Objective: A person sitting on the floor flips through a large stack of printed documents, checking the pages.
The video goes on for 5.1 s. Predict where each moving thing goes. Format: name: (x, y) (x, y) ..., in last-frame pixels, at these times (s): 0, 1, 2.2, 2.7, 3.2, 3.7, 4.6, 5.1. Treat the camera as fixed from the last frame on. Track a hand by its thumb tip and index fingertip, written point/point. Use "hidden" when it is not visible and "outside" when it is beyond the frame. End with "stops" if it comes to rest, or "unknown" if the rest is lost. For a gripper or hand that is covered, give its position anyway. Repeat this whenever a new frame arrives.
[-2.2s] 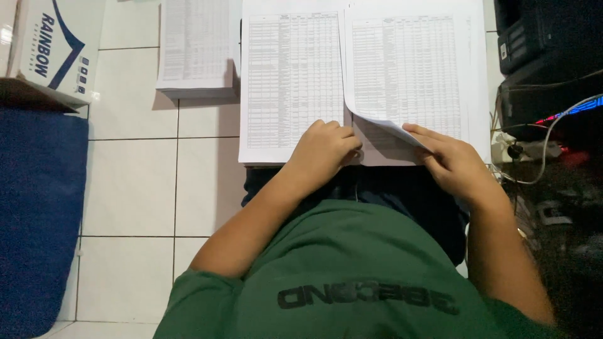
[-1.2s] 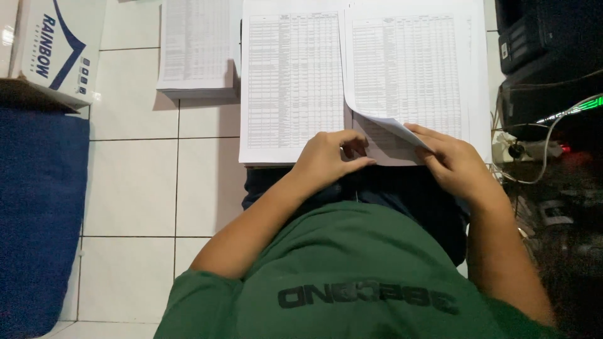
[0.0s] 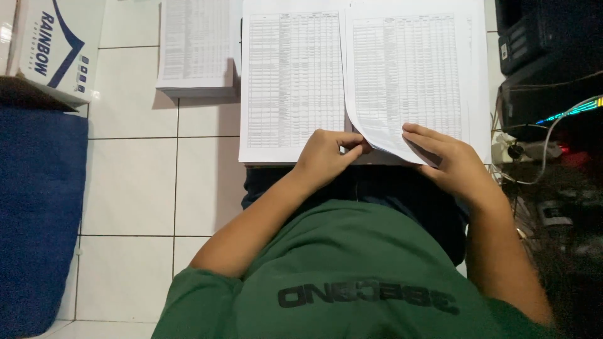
sheaf of printed pages: (415, 80) (413, 80) (414, 79) (408, 66) (352, 82) (357, 48) (413, 66) (346, 79)
left hand: (364, 148)/(372, 144) (364, 149)/(370, 143) (367, 159)/(356, 163) (299, 134)/(292, 122) (262, 164)/(258, 152) (336, 118)/(334, 89) (358, 134)/(355, 128) (269, 164)/(264, 153)
right hand: (418, 170)/(402, 134) (416, 171)/(402, 135) (423, 169)/(403, 134) (442, 148)/(414, 123) (302, 135)/(296, 132) (378, 74)/(391, 63) (455, 139)/(432, 120) (295, 127)/(291, 125)

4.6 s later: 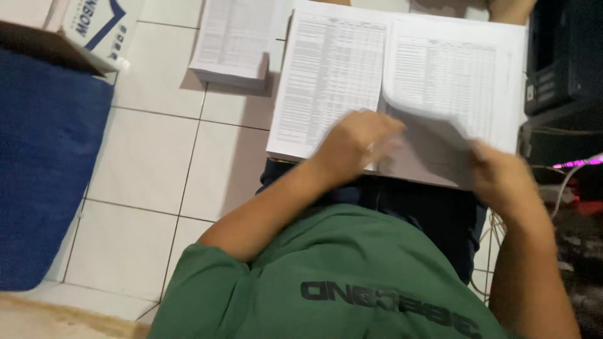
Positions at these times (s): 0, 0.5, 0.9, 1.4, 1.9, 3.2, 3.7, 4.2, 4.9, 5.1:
sheaf of printed pages: (452, 89) (391, 89) (394, 87) (516, 80) (457, 94) (410, 66) (459, 95) (455, 78) (398, 96) (398, 98)
left hand: (395, 143)/(393, 137) (295, 159)/(292, 147) (318, 118)/(318, 106) (407, 184)/(402, 165) (409, 150)/(404, 148) (380, 138)/(384, 124) (408, 170)/(389, 173) (344, 124)/(341, 123) (291, 160)/(290, 151) (291, 163)/(292, 153)
right hand: (482, 165)/(462, 144) (330, 127)/(326, 125) (342, 124)/(340, 115) (540, 135)/(536, 99) (470, 182)/(444, 155) (432, 82)/(435, 75) (471, 175)/(442, 142) (490, 138)/(484, 130) (333, 144)/(321, 130) (332, 143)/(320, 129)

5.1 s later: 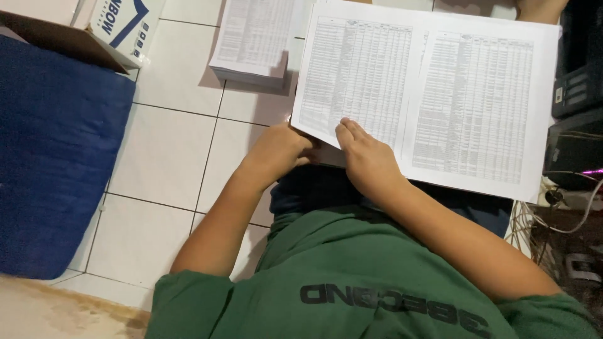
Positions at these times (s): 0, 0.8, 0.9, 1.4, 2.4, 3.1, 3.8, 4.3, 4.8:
sheaf of printed pages: (422, 99) (424, 96) (435, 69) (483, 99) (456, 79) (426, 98) (479, 103) (480, 85) (422, 94)
left hand: (309, 163)/(311, 153) (348, 105)/(350, 91) (404, 126)/(407, 113) (420, 186)/(416, 169) (320, 160)/(318, 138) (339, 127)/(340, 108) (413, 174)/(402, 172) (371, 131)/(370, 122) (313, 163)/(307, 147)
right hand: (353, 144)/(340, 129) (380, 105)/(381, 110) (451, 77)/(444, 85) (482, 182)/(460, 147) (426, 103)/(421, 80) (371, 125)/(366, 123) (487, 188)/(460, 150) (512, 148)/(512, 151) (357, 135)/(346, 126)

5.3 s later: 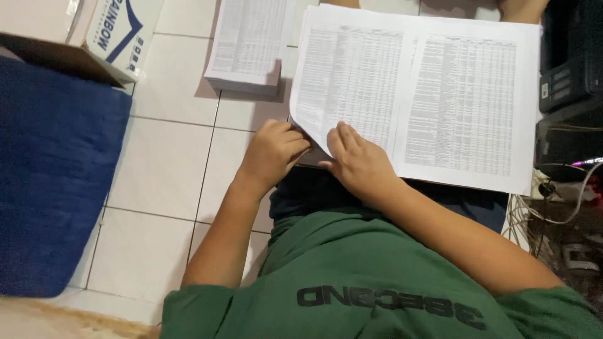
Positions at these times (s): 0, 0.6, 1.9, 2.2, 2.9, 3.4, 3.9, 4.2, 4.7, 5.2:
sheaf of printed pages: (413, 96) (554, 95) (414, 98) (414, 96) (473, 97) (509, 66) (417, 97) (412, 97) (413, 93) (437, 75)
left hand: (309, 150)/(308, 148) (427, 182)/(417, 164) (310, 161)/(307, 157) (320, 135)/(323, 130) (408, 169)/(401, 171) (346, 152)/(338, 136) (308, 163)/(307, 152) (303, 162)/(303, 153) (297, 156)/(295, 158) (370, 123)/(377, 108)
right hand: (327, 156)/(333, 133) (562, 105)/(574, 75) (358, 147)/(343, 137) (354, 147)/(349, 129) (476, 174)/(454, 145) (528, 94)/(528, 84) (350, 145)/(337, 135) (350, 144)/(334, 131) (343, 144)/(331, 131) (425, 105)/(422, 111)

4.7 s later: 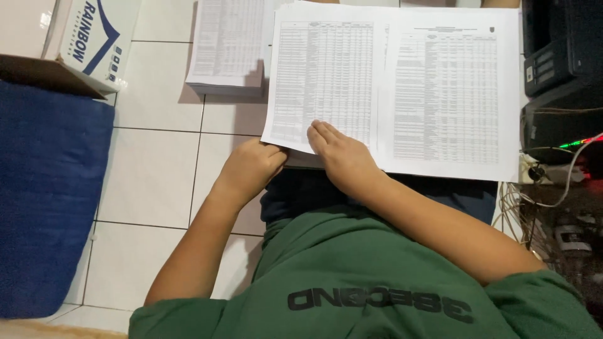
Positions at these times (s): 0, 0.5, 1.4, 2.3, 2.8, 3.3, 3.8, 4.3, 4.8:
sheaf of printed pages: (391, 89) (413, 70) (458, 89) (398, 92) (506, 75) (457, 95) stops
left hand: (281, 159)/(279, 162) (346, 124)/(351, 108) (398, 144)/(399, 136) (304, 137)/(306, 130) (418, 175)/(407, 165) (391, 169)/(390, 177) (389, 166)/(390, 174) (391, 165)/(392, 172) (401, 167)/(406, 156)
right hand: (325, 145)/(312, 133) (402, 102)/(400, 107) (477, 172)/(454, 135) (329, 143)/(327, 124) (521, 108)/(524, 84) (465, 175)/(436, 144) (468, 182)/(436, 143) (454, 182)/(436, 144) (477, 177)/(439, 142)

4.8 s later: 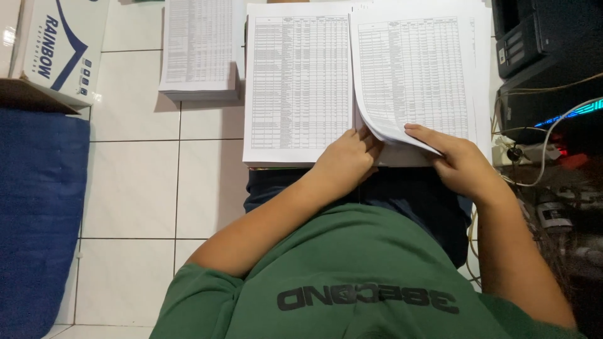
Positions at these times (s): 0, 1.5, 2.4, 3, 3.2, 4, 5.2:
sheaf of printed pages: (419, 80) (417, 81) (415, 58) (356, 85) (358, 85) (418, 78) (354, 87)
left hand: (374, 159)/(378, 148) (365, 162)/(356, 170) (293, 139)/(284, 120) (268, 156)/(267, 157) (270, 138)/(274, 132) (373, 158)/(365, 166) (271, 166)/(268, 160)
right hand: (447, 163)/(407, 131) (436, 167)/(403, 136) (434, 113)/(424, 104) (293, 148)/(291, 130) (305, 137)/(297, 120) (446, 162)/(411, 133) (309, 146)/(294, 137)

